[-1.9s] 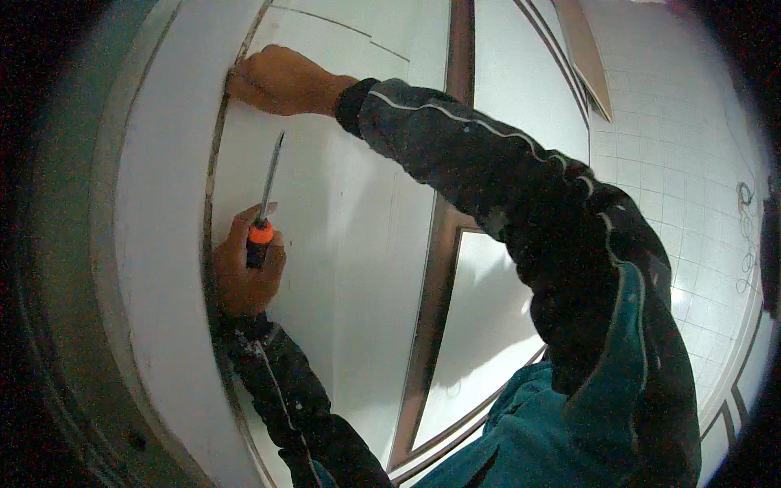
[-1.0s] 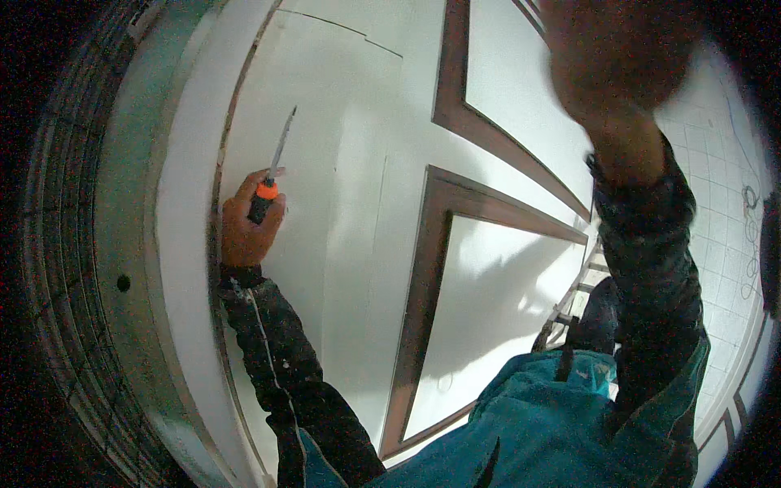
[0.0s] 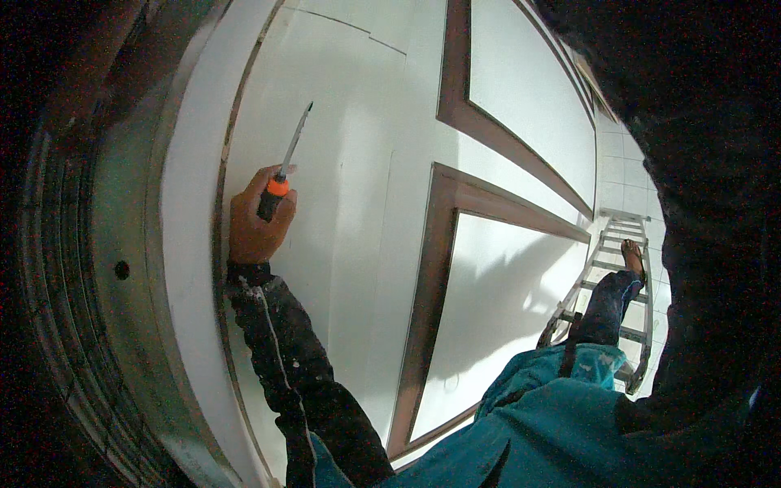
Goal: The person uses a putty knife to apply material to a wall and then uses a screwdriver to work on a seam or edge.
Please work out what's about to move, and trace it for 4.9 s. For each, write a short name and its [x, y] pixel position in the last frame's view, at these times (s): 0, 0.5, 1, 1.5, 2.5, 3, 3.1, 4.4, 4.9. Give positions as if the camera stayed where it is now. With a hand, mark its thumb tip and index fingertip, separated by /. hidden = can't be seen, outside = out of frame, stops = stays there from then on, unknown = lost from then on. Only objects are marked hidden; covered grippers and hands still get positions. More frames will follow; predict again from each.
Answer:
orange and black screwdriver: [278, 185] [275, 227] [332, 141] outside outside outside outside [274, 17] [277, 11]
left hand: [291, 193]/[289, 169] [289, 229]/[287, 216] [299, 232]/[274, 198] [301, 391]/[277, 382] [309, 395]/[280, 396] [310, 391]/[279, 393] [308, 391]/[277, 394] stops
right hand: outside [411, 120]/[404, 110] [355, 184]/[347, 139] outside outside outside outside outside/[280, 0] [272, 2]/outside

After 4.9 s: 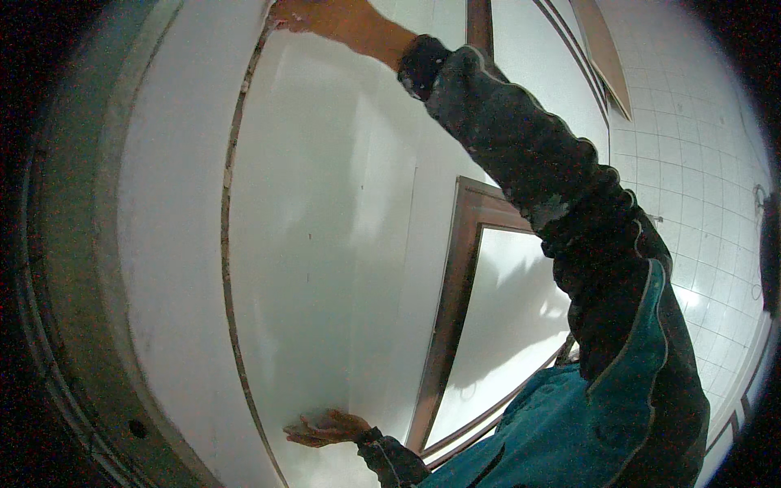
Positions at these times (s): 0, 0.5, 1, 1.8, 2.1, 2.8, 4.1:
orange and black screwdriver: [279, 15] [281, 21] [285, 6] [297, 9] [287, 18] hidden hidden
right hand: [272, 5]/outside outside/[275, 3] outside/[288, 3] outside outside outside outside

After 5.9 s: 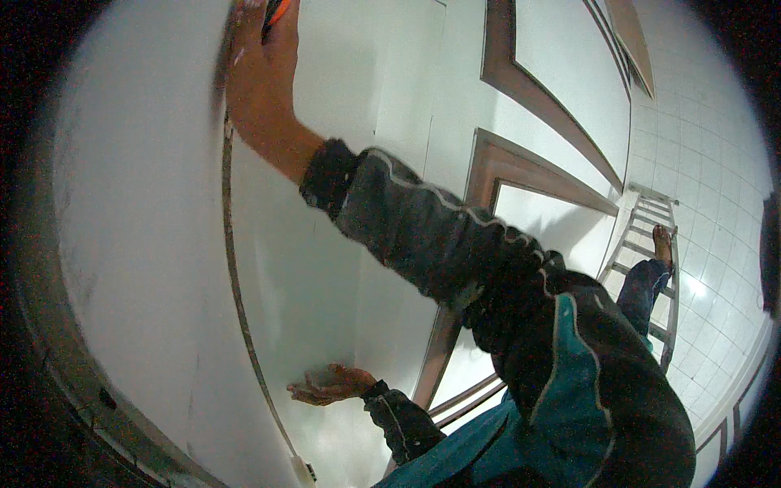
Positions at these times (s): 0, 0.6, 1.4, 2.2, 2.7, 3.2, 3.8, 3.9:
orange and black screwdriver: [270, 22] [270, 50] [273, 96] [263, 195] [272, 27] [245, 221] [262, 140] [250, 151]
right hand: outside outside [229, 67]/[240, 96] [268, 136]/[258, 167] outside/[253, 24] [193, 238]/[230, 214] [225, 126]/[223, 132] [216, 137]/[216, 149]

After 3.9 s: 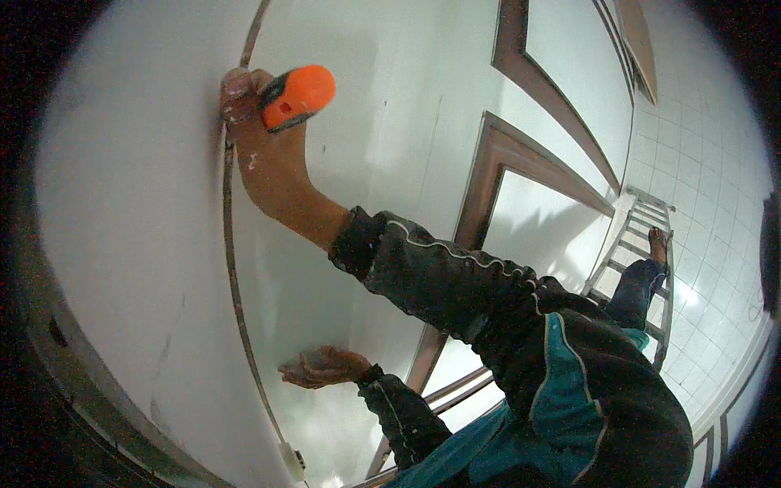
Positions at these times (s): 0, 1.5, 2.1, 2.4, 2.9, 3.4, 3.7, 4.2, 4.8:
orange and black screwdriver: [266, 105] [441, 200] [542, 176] [511, 188] [529, 206] [598, 177] [611, 170] [627, 159] [571, 184]
right hand: [233, 86]/[229, 102] [454, 142]/[433, 189] [548, 104]/[533, 165] [520, 121]/[508, 178] [557, 138]/[526, 195] [630, 129]/[588, 172] [644, 128]/[604, 164] [652, 125]/[621, 149] [587, 144]/[567, 166]

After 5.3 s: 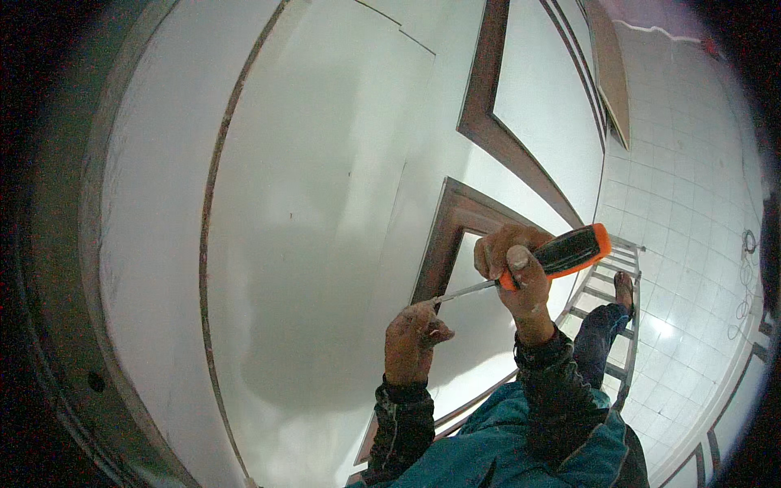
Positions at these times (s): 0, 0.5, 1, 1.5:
orange and black screwdriver: [508, 279] [494, 288] [542, 266] [544, 251]
left hand: [422, 311]/[431, 306] [436, 312]/[431, 295] [422, 302]/[426, 290] [485, 291]/[488, 297]
right hand: [510, 247]/[503, 270] [467, 278]/[476, 286] [541, 227]/[536, 246] [564, 205]/[545, 238]

